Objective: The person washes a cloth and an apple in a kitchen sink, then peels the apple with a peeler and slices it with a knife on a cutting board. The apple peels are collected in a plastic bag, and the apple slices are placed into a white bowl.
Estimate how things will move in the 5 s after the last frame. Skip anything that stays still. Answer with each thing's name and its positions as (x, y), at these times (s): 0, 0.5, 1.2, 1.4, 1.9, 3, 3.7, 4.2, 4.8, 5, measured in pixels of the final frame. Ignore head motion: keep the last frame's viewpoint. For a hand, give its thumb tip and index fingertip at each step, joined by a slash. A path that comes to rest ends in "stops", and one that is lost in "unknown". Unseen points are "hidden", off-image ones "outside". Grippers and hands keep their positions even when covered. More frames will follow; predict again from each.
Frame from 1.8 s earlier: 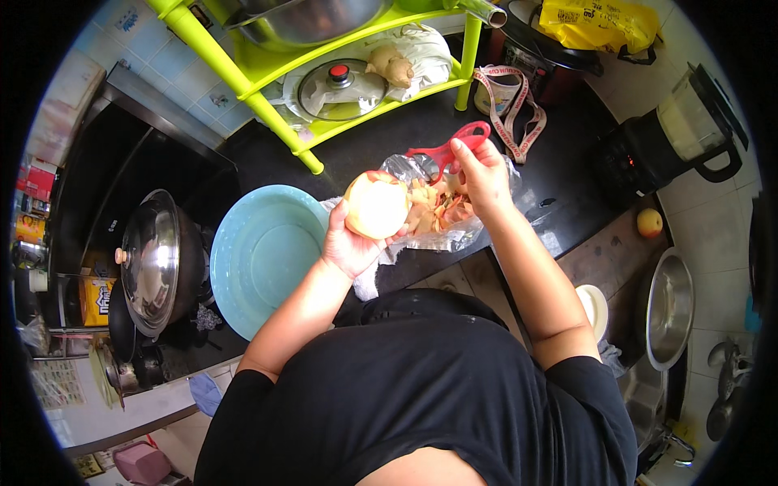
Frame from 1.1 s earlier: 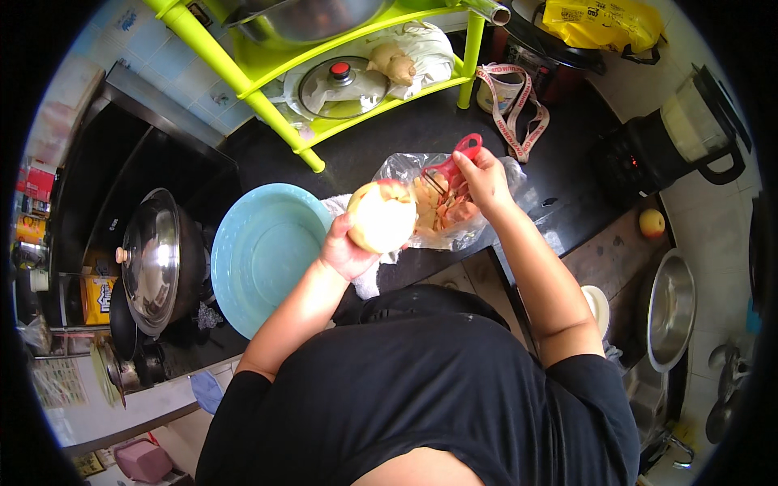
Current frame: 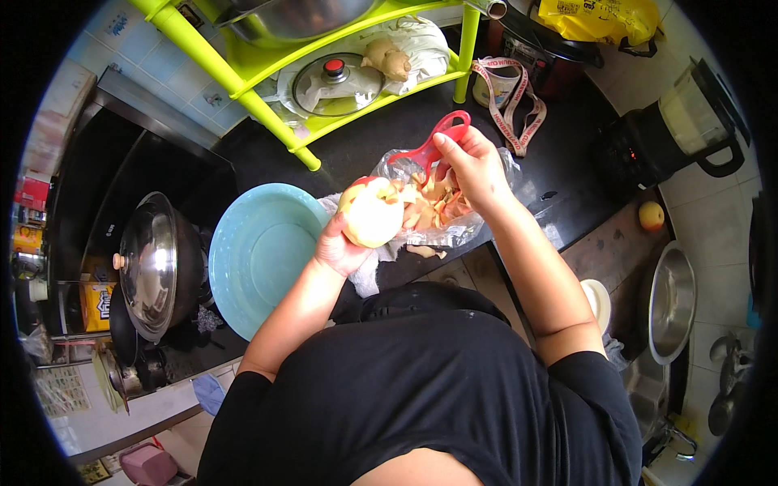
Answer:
apple being peeled: (372, 213) (372, 228) (348, 216) (348, 220) (348, 220) (385, 207) (393, 217) (375, 204) (376, 205) (378, 199)
red peeler: (430, 149) (422, 169) (422, 222) (422, 249) (418, 242) (474, 180) (435, 186) (451, 146) (453, 162) (442, 151)
strips of apple peel: (424, 252) (424, 252) (424, 252) (420, 268) hidden hidden hidden hidden hidden hidden
left hand: (342, 212)/(376, 181) (335, 225)/(390, 195) (306, 213)/(353, 190) (310, 214)/(353, 193) (309, 211)/(352, 193) (347, 192)/(387, 189) (369, 199)/(401, 194) (346, 189)/(380, 183) stops
right hand: (436, 135)/(434, 142) (432, 151)/(431, 156) (427, 239)/(429, 225) (427, 273)/(440, 253) (427, 247)/(434, 244) (482, 169)/(472, 159) (444, 156)/(436, 163) (444, 135)/(445, 138) (447, 148)/(449, 151) (448, 135)/(444, 136)

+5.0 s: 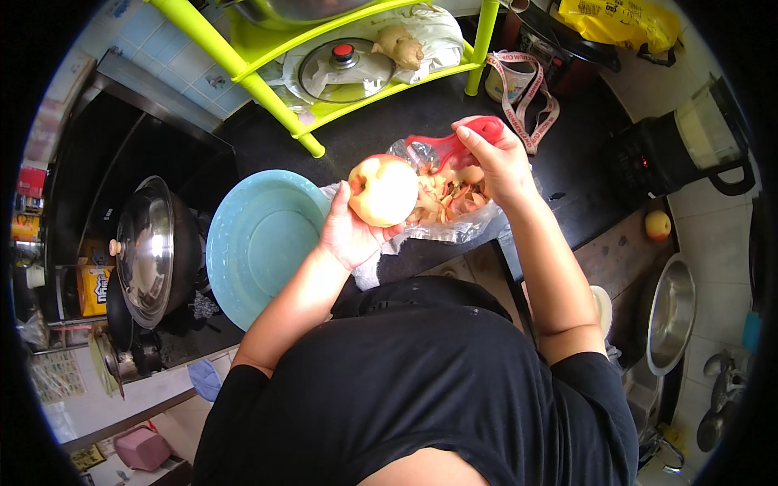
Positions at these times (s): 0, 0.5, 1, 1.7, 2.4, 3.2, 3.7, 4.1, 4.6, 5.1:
apple being peeled: (383, 191) (385, 215) (382, 206) (385, 211) (387, 202) (396, 210) (391, 204) (400, 216) (394, 211) (394, 216)
red peeler: (452, 145) (462, 147) (452, 150) (462, 162) (449, 161) (432, 176) (461, 143) (437, 163) (426, 184) (418, 173)
left hand: (344, 180)/(387, 170) (352, 214)/(399, 183) (343, 209)/(393, 179) (359, 229)/(390, 171) (372, 204)/(392, 184) (391, 219)/(400, 183) (385, 221)/(388, 176) (392, 234)/(397, 185) (392, 221)/(396, 186) (385, 228)/(394, 190)
right hand: (460, 128)/(456, 129) (468, 129)/(464, 136) (465, 128)/(456, 132) (463, 140)/(462, 145) (457, 141)/(445, 143) (442, 153)/(432, 156) (457, 131)/(455, 136) (444, 138)/(439, 143) (428, 165)/(421, 165) (424, 144)/(422, 152)

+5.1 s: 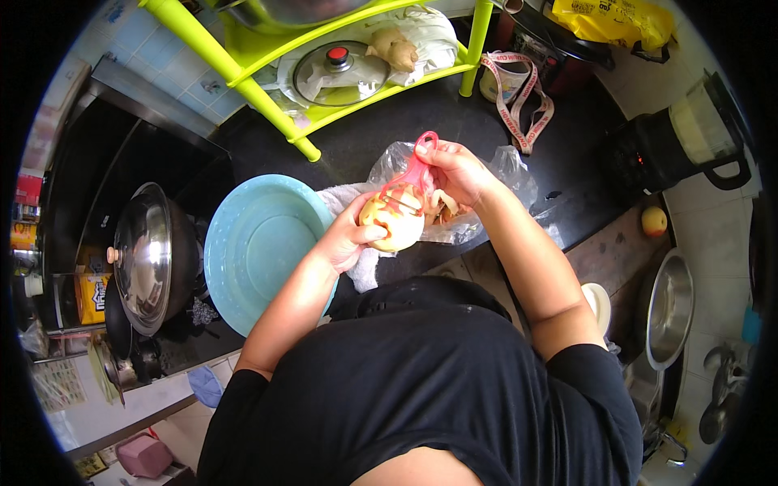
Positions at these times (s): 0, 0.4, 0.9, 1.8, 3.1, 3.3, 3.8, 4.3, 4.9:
apple being peeled: (391, 219) (389, 213) (395, 222) (405, 199) (373, 196) (376, 195) (378, 206) (381, 212) (356, 193)
red peeler: (415, 176) (443, 145) (461, 154) (445, 162) (452, 151) (444, 166) (423, 190) (419, 172) (453, 138)
left hand: (383, 231)/(391, 193) (388, 232)/(384, 186) (393, 244)/(389, 189) (417, 231)/(385, 165) (344, 187)/(388, 181) (332, 182)/(383, 175) (341, 195)/(389, 182) (346, 199)/(395, 192) (339, 201)/(366, 172)
right hand: (420, 146)/(418, 155) (444, 130)/(444, 138) (459, 131)/(459, 138) (442, 158)/(427, 151) (472, 133)/(459, 132) (468, 146)/(452, 145) (444, 164)/(428, 163) (436, 147)/(435, 155) (449, 136)/(455, 135)

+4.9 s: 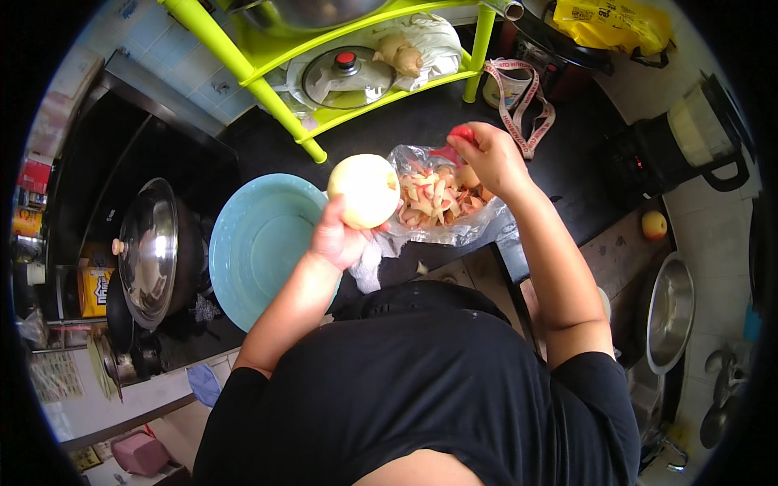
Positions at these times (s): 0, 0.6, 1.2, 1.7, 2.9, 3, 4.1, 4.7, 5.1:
apple being peeled: (363, 191) (360, 198) (352, 260) (331, 285) (464, 338) (463, 339) (402, 339) (453, 321) (478, 317)
red peeler: (458, 141) (464, 176) (413, 273) (431, 253) (621, 298) stops
small yellow bowl: (604, 304) (604, 304) (604, 304) (604, 304) (591, 334) (590, 331) (551, 212) stops
grey cloth: (607, 362) (607, 362) (607, 362) (607, 362) (607, 362) (607, 362) (607, 362) (565, 355) (620, 362)
left hand: (346, 197)/(373, 171) (383, 219)/(339, 174) (359, 274)/(326, 239) (329, 307)/(322, 256) (460, 360)/(458, 305) (462, 361)/(456, 306) (403, 359)/(388, 310) (452, 339)/(450, 290) (477, 335)/(475, 290)
right hand: (454, 139)/(460, 138) (461, 156)/(458, 153) (424, 266)/(420, 262) (434, 255)/(440, 245) (580, 337)/(584, 314) (580, 334)/(584, 312) (561, 245)/(565, 235) (544, 354)/(556, 335) (612, 381)/(622, 375)

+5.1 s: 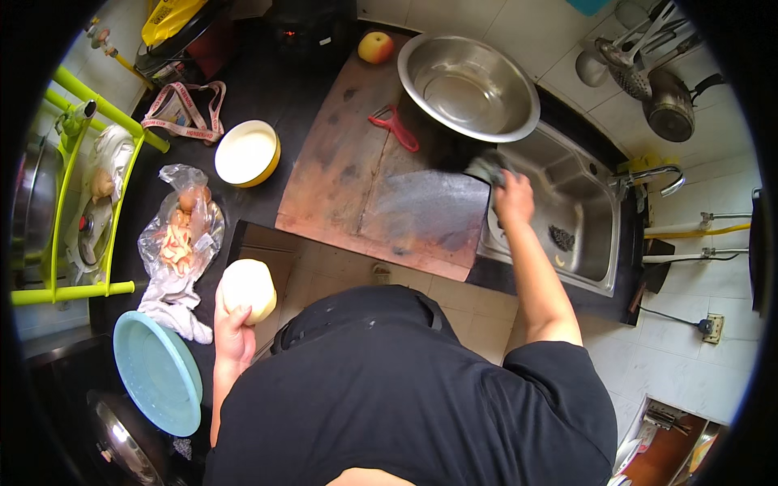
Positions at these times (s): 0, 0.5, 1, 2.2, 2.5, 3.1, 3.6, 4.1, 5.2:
apple being peeled: (248, 290) (288, 274) (327, 258) (588, 417) (591, 407) (589, 406) (592, 413) (557, 350) (439, 299)
grey cloth: (489, 169) (407, 163) (350, 103) stops
large white bowl: hidden hidden outside outside outside outside (623, 439) (641, 306) (394, 172)
left hand: (246, 306)/(235, 273) (291, 288)/(274, 256) (321, 270)/(324, 239) (595, 424)/(591, 401) (598, 413)/(593, 393) (595, 412)/(591, 392) (599, 422)/(593, 395) (560, 366)/(553, 328) (446, 317)/(425, 273)
right hand: (501, 190)/(505, 176) (437, 129)/(417, 125) (461, 235)/(461, 231) outside/(602, 483) outside outside (626, 478)/(623, 473) (662, 340)/(655, 342) (440, 183)/(431, 183)

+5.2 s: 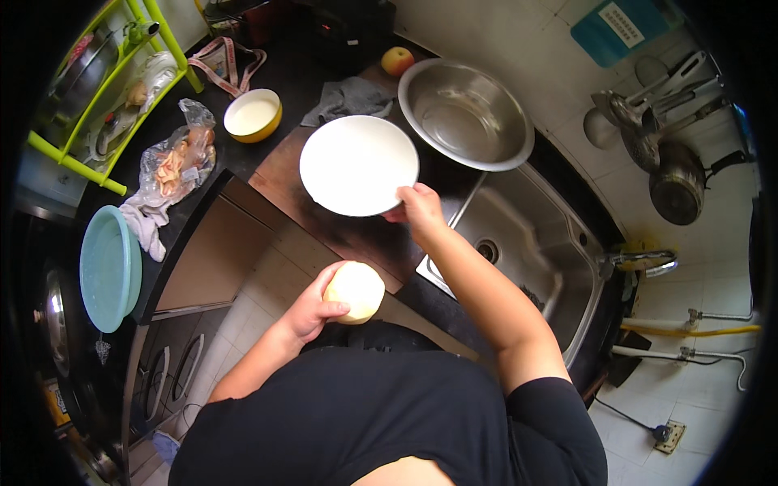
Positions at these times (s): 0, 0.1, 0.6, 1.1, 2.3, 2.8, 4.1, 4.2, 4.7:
apple being peeled: (354, 293) (341, 294) (388, 300) (553, 424) (422, 426) (445, 376) (374, 227) (374, 227) (413, 230)
large white bowl: (359, 165) (346, 149) (345, 127) stops
cleaver with wooden handle: (602, 383) (602, 383) (602, 383) (602, 383) (613, 378) (600, 427) (545, 275) (549, 273) (597, 242)
left hand: (351, 309)/(354, 266) (338, 310)/(339, 267) (386, 316)/(392, 279) (551, 436)/(562, 407) (424, 441)/(420, 404) (448, 393)/(448, 348) (380, 248)/(360, 197) (376, 248)/(356, 202) (411, 267)/(413, 235)
right hand: (402, 191)/(396, 191) (382, 174)/(377, 174) (454, 253)/(448, 251) (546, 461)/(545, 456) (586, 380)/(603, 366) (560, 442)/(586, 428) (527, 315)/(524, 303) (533, 313)/(525, 303) (589, 271)/(609, 259)

